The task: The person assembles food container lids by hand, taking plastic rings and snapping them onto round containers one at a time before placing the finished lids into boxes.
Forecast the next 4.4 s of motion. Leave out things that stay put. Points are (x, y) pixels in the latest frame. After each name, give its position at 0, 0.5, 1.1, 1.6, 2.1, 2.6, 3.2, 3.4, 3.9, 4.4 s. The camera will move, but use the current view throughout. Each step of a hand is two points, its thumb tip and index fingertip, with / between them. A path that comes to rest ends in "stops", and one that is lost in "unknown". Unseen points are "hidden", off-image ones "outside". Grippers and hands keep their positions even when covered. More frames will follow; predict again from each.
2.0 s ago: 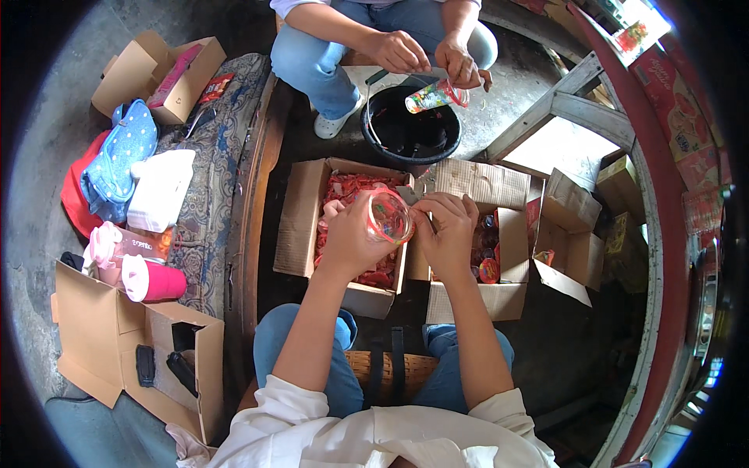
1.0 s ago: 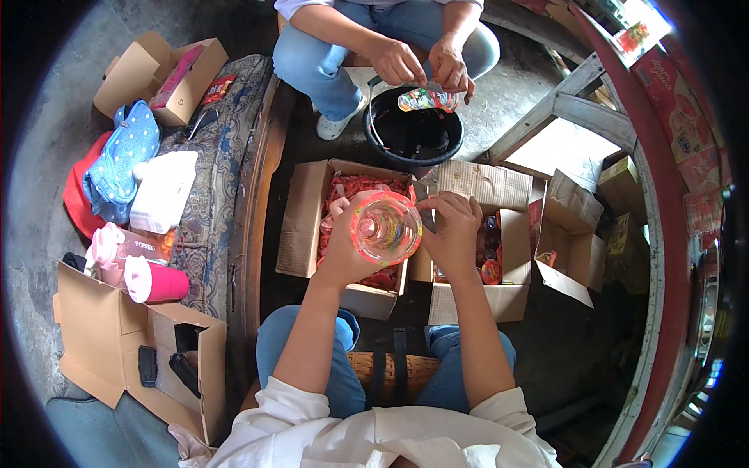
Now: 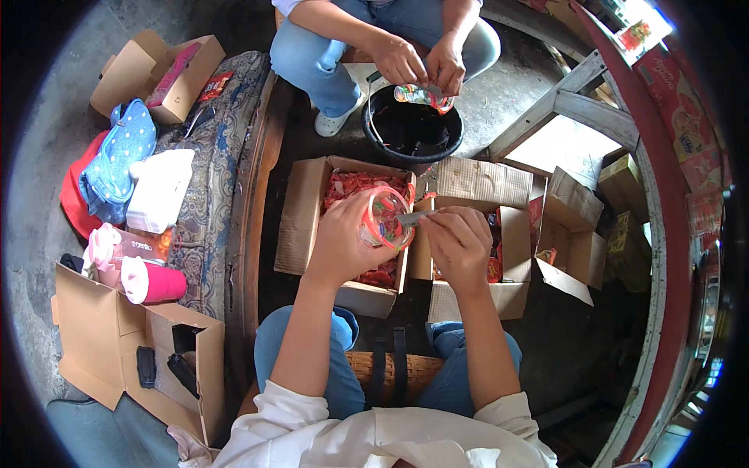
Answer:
clear printed plastic cup: (386, 219) (385, 222) (387, 228) (387, 229) (384, 228) (381, 231) (383, 235) (381, 237) (390, 231) (393, 230)
small metal knife blade: (413, 218) (407, 222) (403, 229) (404, 231) (409, 228) (406, 235) (403, 237) (401, 239) (441, 202) (424, 208)
left hand: (399, 244)/(385, 193) (399, 248)/(380, 197) (401, 255)/(394, 213) (403, 254)/(398, 219) (399, 254)/(393, 220) (398, 257)/(393, 228) (401, 259)/(398, 231) (400, 262)/(399, 233) (398, 262)/(397, 217) (402, 260)/(395, 203)
right hand: (429, 228)/(427, 221) (421, 232)/(421, 228) (419, 238)/(416, 231) (424, 233)/(429, 200) (426, 231)/(431, 196) (423, 234)/(423, 199) (420, 238)/(420, 201) (420, 239)/(422, 203) (439, 218)/(444, 210) (423, 222)/(427, 219)

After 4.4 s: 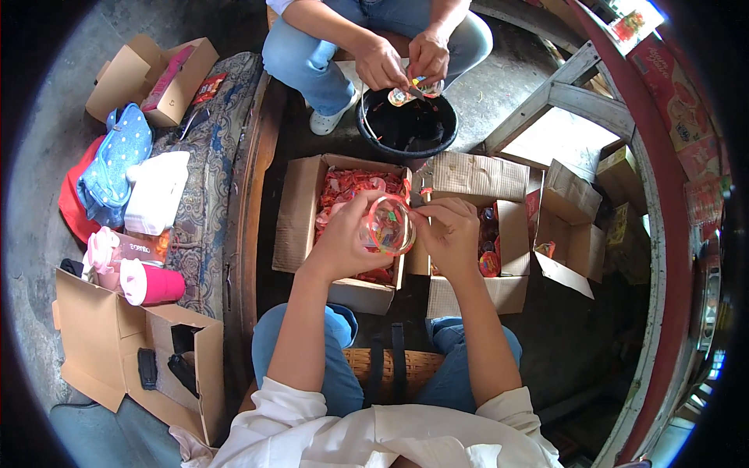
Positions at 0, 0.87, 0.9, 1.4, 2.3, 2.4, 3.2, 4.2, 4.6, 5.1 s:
clear printed plastic cup: (386, 226) (383, 220) (384, 220) (385, 222) (410, 184) (430, 189) (436, 141) (445, 147) (545, 149) hidden
small metal knife blade: (417, 202) (422, 192) (422, 192) (423, 192) hidden hidden hidden hidden (553, 226) hidden
left hand: (396, 256)/(388, 199) (404, 250)/(389, 194) (404, 250)/(389, 194) (402, 256)/(385, 193) (377, 198)/(327, 177) (369, 193)/(320, 175) (394, 200)/(351, 173) (366, 183)/(335, 166) (302, 222)/(333, 193) unknown
right hand: (415, 217)/(420, 213) (419, 211)/(422, 206) (418, 212)/(422, 206) (418, 213)/(423, 204) (411, 228)/(426, 216) (425, 221)/(439, 215) (439, 155)/(460, 166) (449, 168)/(467, 175) (566, 176)/(565, 178) unknown

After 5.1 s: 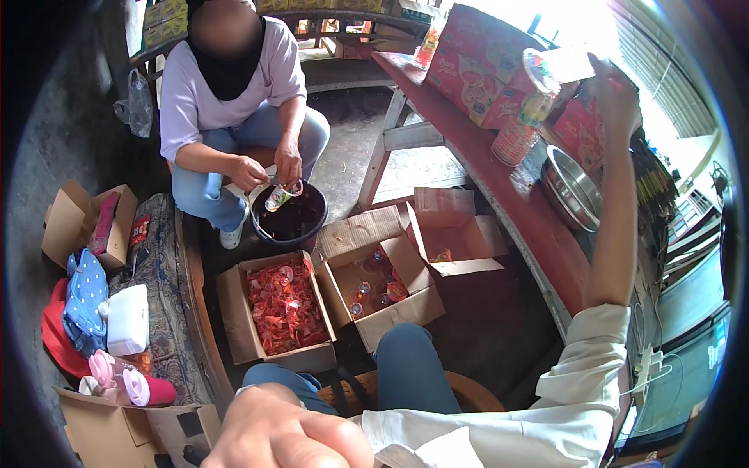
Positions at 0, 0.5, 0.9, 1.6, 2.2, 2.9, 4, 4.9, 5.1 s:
clear printed plastic cup: (557, 67) (545, 78) (538, 97) stops
left hand: outside (244, 317)/(282, 309) (279, 314)/(288, 319) (280, 315)/(284, 318) (277, 316)/(280, 316) (288, 317)/(291, 319) (287, 316)/(288, 321) (277, 278)/(276, 278) (277, 281)/(276, 279)
right hand: (576, 62)/(593, 78) (560, 54)/(582, 84) (537, 89)/(558, 98) (548, 139)/(556, 146) (531, 170)/(534, 166) (513, 119)/(554, 116) (574, 199)/(575, 196) (567, 147)/(567, 136) (394, 225)/(382, 217)

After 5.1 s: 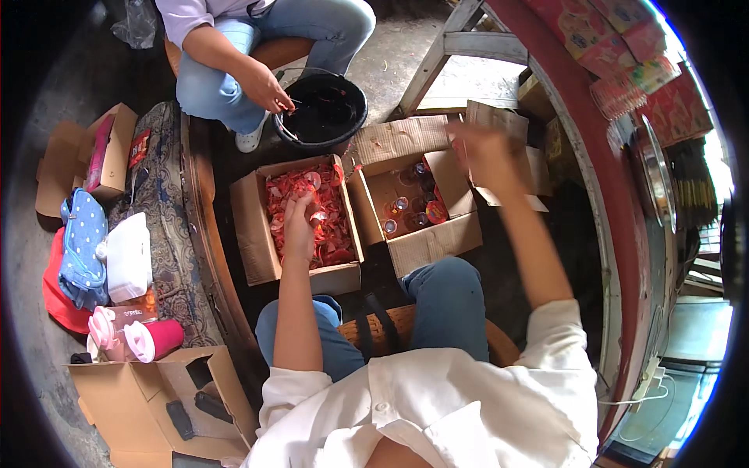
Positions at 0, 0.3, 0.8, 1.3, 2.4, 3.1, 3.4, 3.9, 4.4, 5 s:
drink cup with red foil lid: (390, 227) (390, 227) (397, 218) (406, 208) (299, 233) (291, 256) (302, 259) (302, 257) (315, 251) (320, 257)
left hand: (306, 195)/(305, 192) (304, 197)/(303, 194) (314, 206)/(312, 200) (324, 204)/(323, 201) (323, 236)/(300, 217) (315, 253)/(287, 241) (330, 256)/(304, 242) (327, 254)/(301, 245) (334, 252)/(304, 239) (345, 259)/(315, 240)
right hand: (468, 144)/(455, 131) (385, 201)/(387, 199) (385, 233)/(386, 228) (418, 207)/(421, 197) (575, 222)/(588, 207) (619, 198)/(633, 184) (623, 196)/(638, 186) (626, 193)/(634, 182) (630, 198)/(639, 181) (515, 189)/(513, 169)

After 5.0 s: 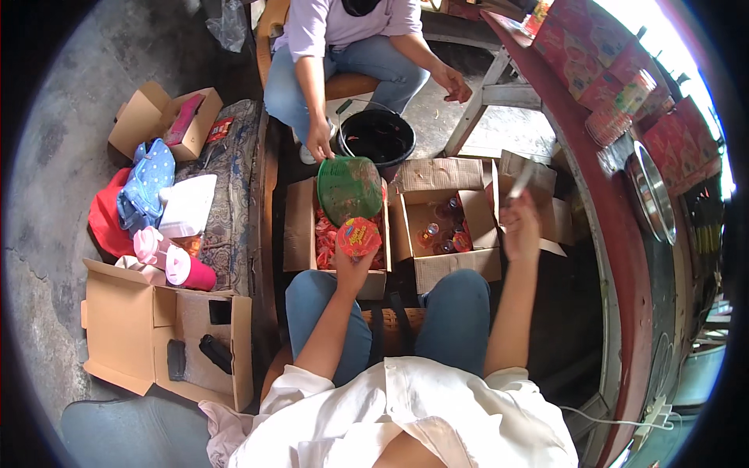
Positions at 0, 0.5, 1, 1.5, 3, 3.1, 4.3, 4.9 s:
small metal knife blade: (520, 184) (439, 154) (421, 159) (395, 173) (383, 172) (383, 171) (385, 169) (388, 167)
drink cup with red foil lid: (357, 239) (375, 213) (391, 206) (368, 187) (357, 180) (358, 180) (360, 182) (367, 185)
left hand: (376, 247)/(356, 227) (392, 224)/(372, 203) (403, 218)/(386, 191) (387, 200)/(365, 174) (376, 192)/(341, 173) (377, 192)/(342, 173) (375, 197)/(344, 172) (382, 201)/(351, 173)
right hand: (518, 202)/(519, 189) (434, 164)/(436, 160) (421, 175)/(423, 166) (410, 183)/(407, 166) (388, 185)/(389, 174) stops

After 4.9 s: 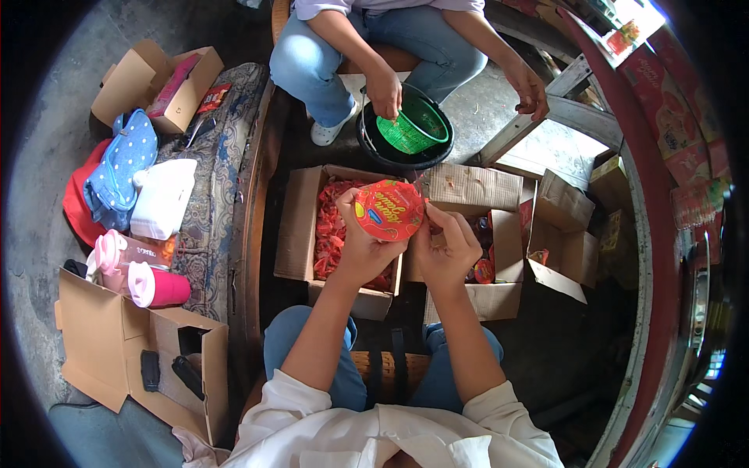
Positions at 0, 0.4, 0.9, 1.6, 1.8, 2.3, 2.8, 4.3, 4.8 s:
left hand: (406, 236)/(368, 191) (407, 238)/(370, 190) (395, 229)/(353, 184) (407, 238)/(372, 191) (415, 238)/(368, 190) (417, 246)/(368, 192) (408, 247)/(366, 189) (410, 238)/(393, 198) (410, 254)/(393, 200)

